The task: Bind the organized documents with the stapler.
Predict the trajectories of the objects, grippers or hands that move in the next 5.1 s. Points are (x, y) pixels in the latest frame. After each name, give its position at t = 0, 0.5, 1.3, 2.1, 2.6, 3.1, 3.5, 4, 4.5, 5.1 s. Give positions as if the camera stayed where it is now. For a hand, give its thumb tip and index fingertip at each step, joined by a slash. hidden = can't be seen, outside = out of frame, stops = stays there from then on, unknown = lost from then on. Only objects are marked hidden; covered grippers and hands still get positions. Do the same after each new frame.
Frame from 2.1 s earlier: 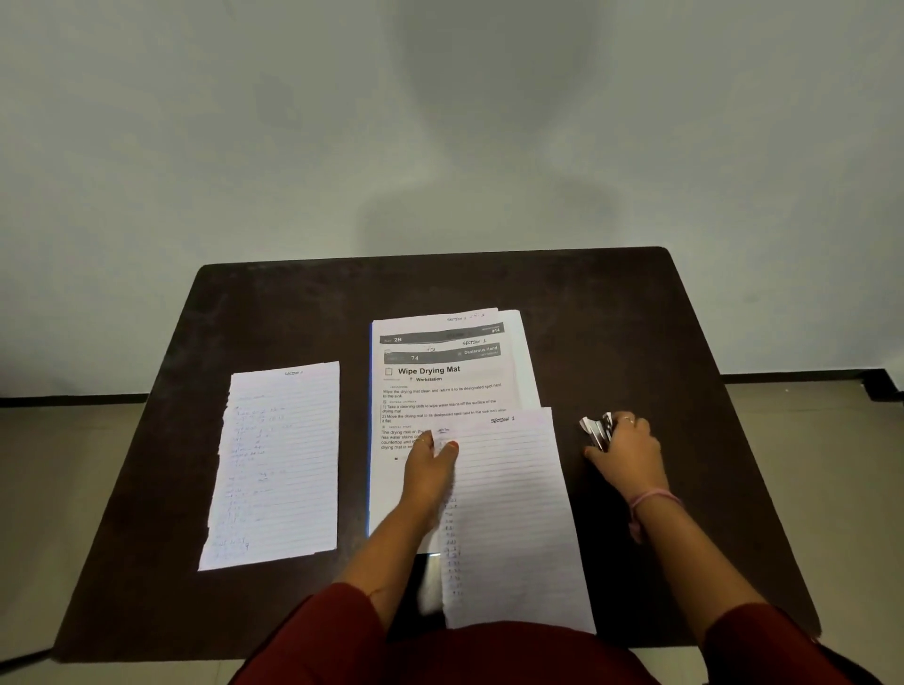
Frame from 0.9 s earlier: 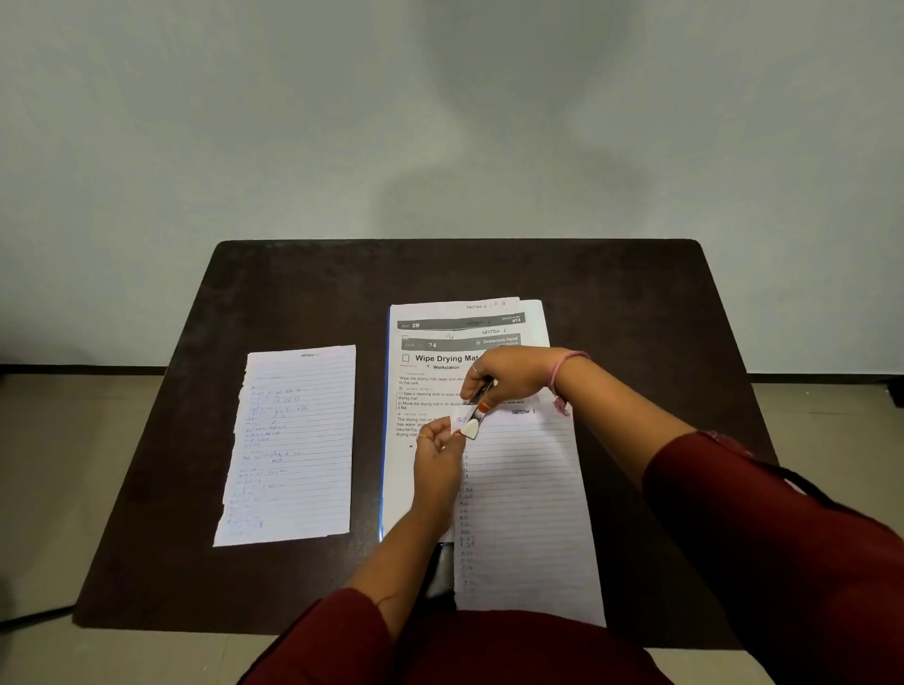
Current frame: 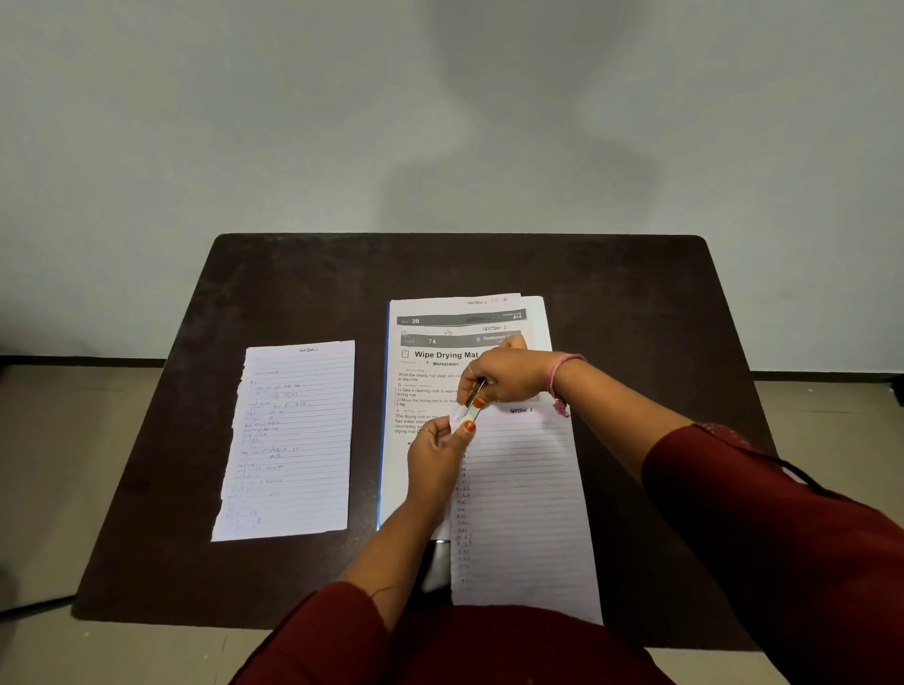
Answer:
silver and white stapler: (475, 401) (508, 384) (634, 451) (633, 458) stops
set of lined notebook pages: (521, 511) (521, 509) (514, 507) (311, 443) (303, 440) (297, 440) (287, 436) stops
printed sheets headed Wipe Drying Mat: (429, 394) (429, 394) (429, 394) (429, 394) (429, 394) (429, 394) (429, 394) (460, 422) (460, 420) (474, 485)
left hand: (472, 423)/(464, 422) (470, 443)/(466, 429) (451, 462)/(455, 454) (229, 467)/(236, 453) (219, 460)/(223, 449) (227, 433)/(218, 417) (334, 427)/(339, 409) (417, 469)/(415, 400) (418, 470)/(416, 401) (405, 416)/(401, 408)
right hand: (473, 400)/(458, 400) (506, 391)/(490, 372) (612, 441)/(629, 425) (354, 439)/(353, 439) (338, 439)/(345, 431) (408, 409)/(416, 400) (494, 402)/(519, 379) (491, 357)/(504, 316) (494, 334)/(498, 330) (517, 385)/(508, 380)

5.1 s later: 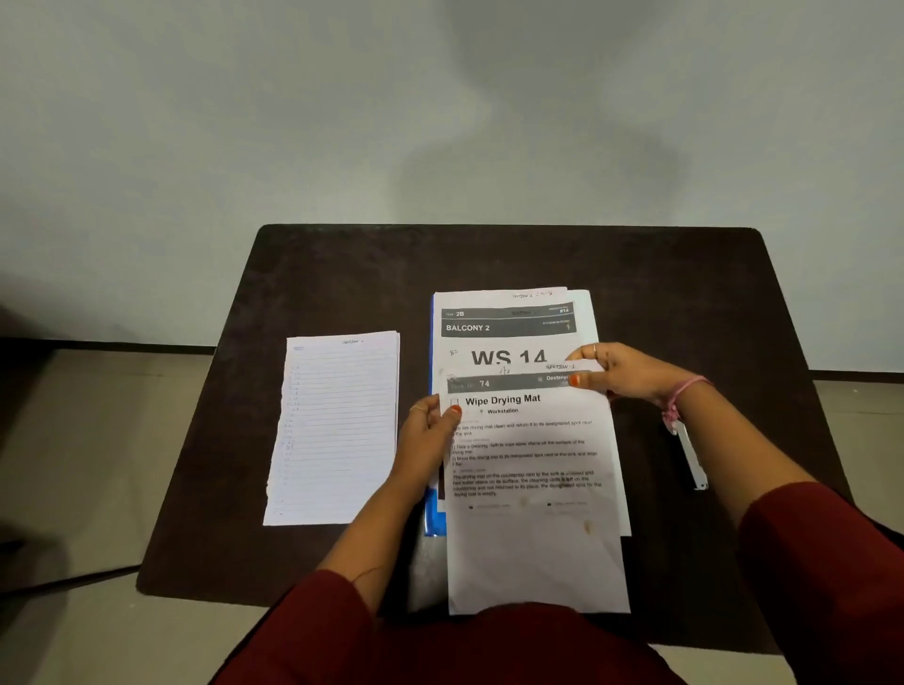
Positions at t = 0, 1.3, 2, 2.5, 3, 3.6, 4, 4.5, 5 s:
printed sheets headed Wipe Drying Mat: (534, 480) (541, 503) (541, 500) stops
left hand: (456, 409)/(450, 401) (496, 446)/(501, 412) (502, 451)/(517, 394) (504, 436)/(512, 420) (515, 461)/(513, 445) (507, 445)/(514, 436) (504, 436)/(519, 419) (514, 441)/(509, 444) (508, 441)/(522, 425)
right hand: (570, 379)/(560, 374) (584, 441)/(579, 435) (548, 419)/(539, 396) (581, 401)/(566, 422) (576, 378)/(570, 373) (573, 446)/(570, 448) (576, 380)/(569, 375) (570, 442)/(574, 446) (573, 384)/(572, 383)

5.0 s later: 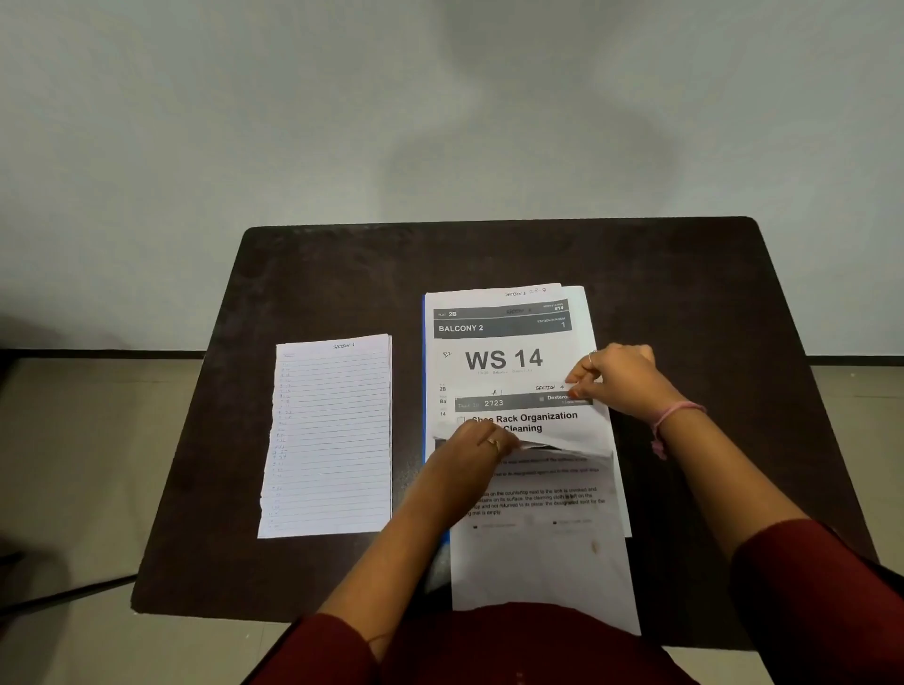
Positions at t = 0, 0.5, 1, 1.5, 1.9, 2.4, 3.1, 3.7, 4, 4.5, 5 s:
silver and white stapler: (703, 456) (703, 456) (703, 456) (703, 456) (703, 456) (703, 456) (703, 456) (703, 456) (703, 456) (689, 434) (651, 408)
printed sheets headed Wipe Drying Mat: (538, 503) (539, 506) (541, 496) (550, 477) (552, 368) (542, 350) (560, 455) (564, 505) stops
left hand: (502, 446)/(517, 429) (509, 434)/(510, 408) (463, 459)/(451, 436) (487, 458)/(486, 440) (481, 380)/(470, 367) (473, 370)/(455, 350) (489, 446)/(496, 435) (483, 428)/(494, 421) (480, 425)/(497, 425) (481, 424)/(493, 425) (483, 424)/(488, 418)
right hand: (568, 385)/(567, 384) (590, 405)/(568, 409) (595, 473)/(585, 461) (607, 452)/(593, 431) (627, 358)/(624, 333) (614, 350)/(627, 314) (624, 424)/(613, 402) (623, 481)/(604, 462) (622, 396)/(616, 362) (665, 425)/(686, 386) (635, 402)/(620, 390)

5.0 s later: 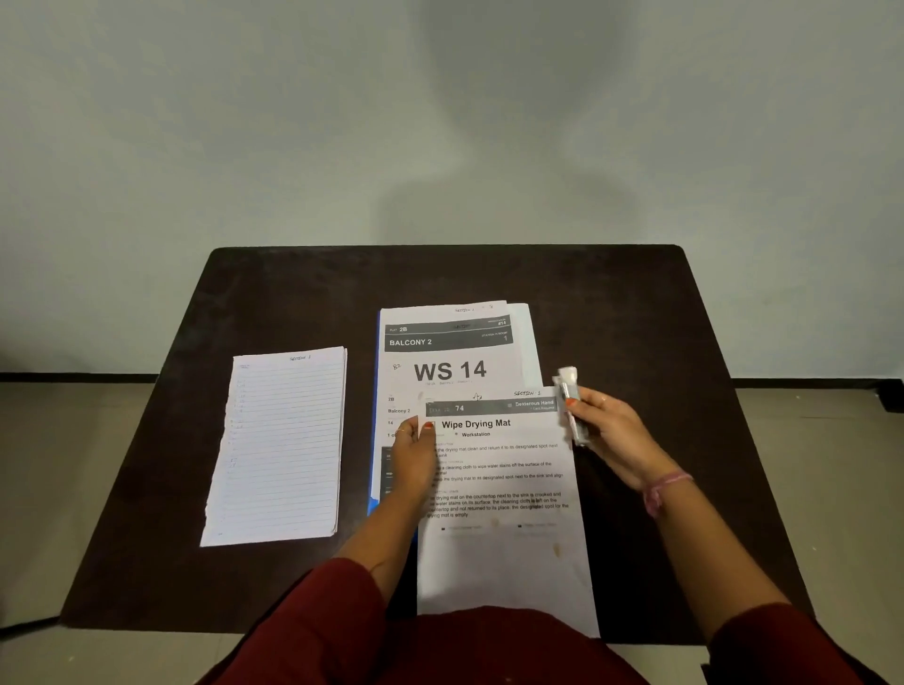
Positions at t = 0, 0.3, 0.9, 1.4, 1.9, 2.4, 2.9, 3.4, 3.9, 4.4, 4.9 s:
silver and white stapler: (572, 404) (475, 401) (453, 399) (439, 398) (440, 399) (512, 352) (631, 451) stops
printed sheets headed Wipe Drying Mat: (503, 504) (502, 505) (503, 507) (499, 505) (501, 506) (503, 505) (504, 500) (491, 498) (362, 451) (276, 445) (272, 448)
left hand: (428, 428)/(434, 422) (431, 428)/(431, 421) (431, 426)/(435, 422) (443, 414)/(432, 411) (441, 419)/(439, 423) (446, 437)/(436, 428) (440, 435)/(444, 430) (416, 433)/(424, 426) (276, 427)/(280, 422) (191, 483)/(189, 464) (216, 453)/(199, 430)
right hand: (564, 402)/(552, 392) (485, 415)/(467, 385) (458, 403)/(445, 394) (444, 406)/(442, 405) (438, 404)/(440, 403) (512, 366)/(505, 343) (625, 461)/(638, 446) (542, 454)/(564, 427) (422, 454)/(408, 447) (325, 443)/(316, 438) (411, 427)/(428, 406)

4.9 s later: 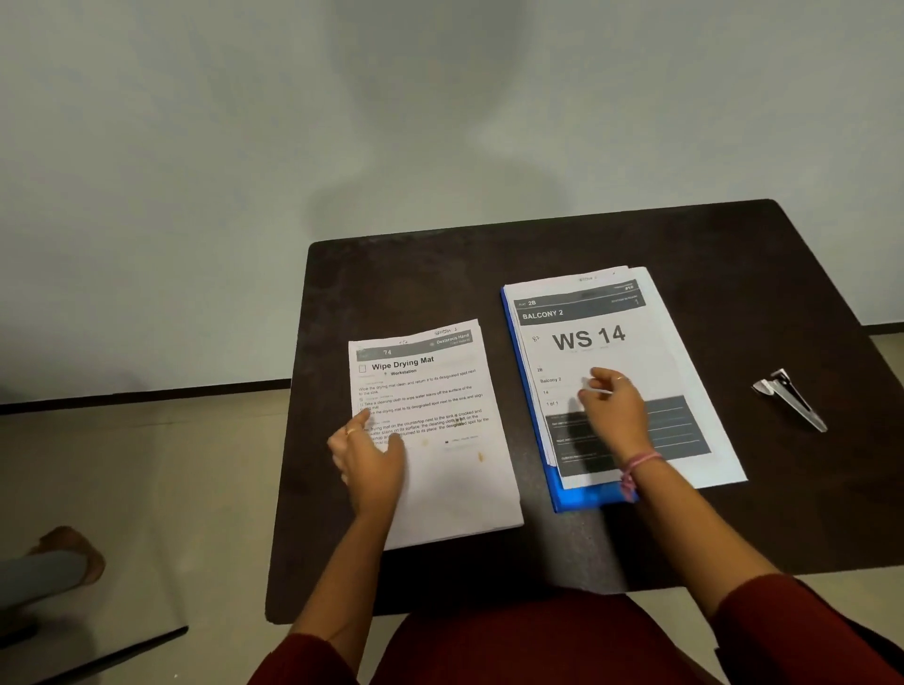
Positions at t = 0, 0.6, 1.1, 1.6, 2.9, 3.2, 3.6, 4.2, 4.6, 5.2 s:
printed sheets headed WS 14: (603, 371) (603, 371) (616, 372) (609, 371) (643, 459) (643, 456) (647, 453) (659, 449) (667, 449) (653, 454)
left hand: (396, 437)/(370, 416) (559, 401)/(539, 378) (582, 393)/(538, 355) (582, 398)/(534, 358) (552, 386)/(542, 382) (557, 404)/(544, 383) (562, 401)/(550, 381) (574, 388)/(559, 343) (607, 398)/(608, 353) (608, 408)/(613, 392)
right hand: (584, 391)/(591, 371) (681, 370)/(684, 352) (654, 330)/(649, 296) (607, 293)/(608, 275) (647, 366)/(630, 356) (660, 360)/(646, 339) (668, 347)/(656, 340) (676, 365)/(670, 363) (706, 412)/(703, 403) (667, 354)/(655, 338)

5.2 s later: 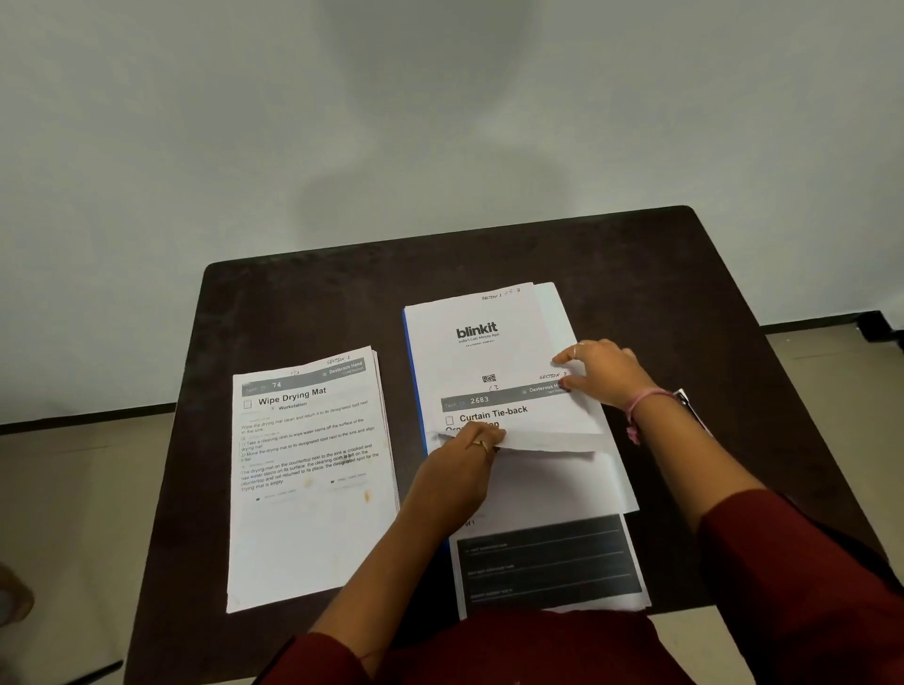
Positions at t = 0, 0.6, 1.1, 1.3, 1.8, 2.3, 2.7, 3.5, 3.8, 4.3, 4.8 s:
left hand: (488, 445)/(498, 424) (483, 461)/(486, 442) (488, 448)/(490, 447) (481, 454)/(496, 432) (485, 451)/(491, 443) (488, 445)/(499, 433) (480, 450)/(497, 423) (490, 449)/(503, 434) (491, 447)/(505, 430) (490, 441)/(504, 424) (486, 435)/(482, 391)
right hand: (562, 378)/(554, 360) (567, 400)/(562, 396) (579, 449)/(571, 447) (568, 394)/(564, 390) (563, 376)/(557, 379) (566, 407)/(568, 415) (563, 379)/(557, 371) (576, 381)/(570, 376) (563, 389)/(566, 368) (569, 401)/(576, 383) (596, 391)/(567, 400)

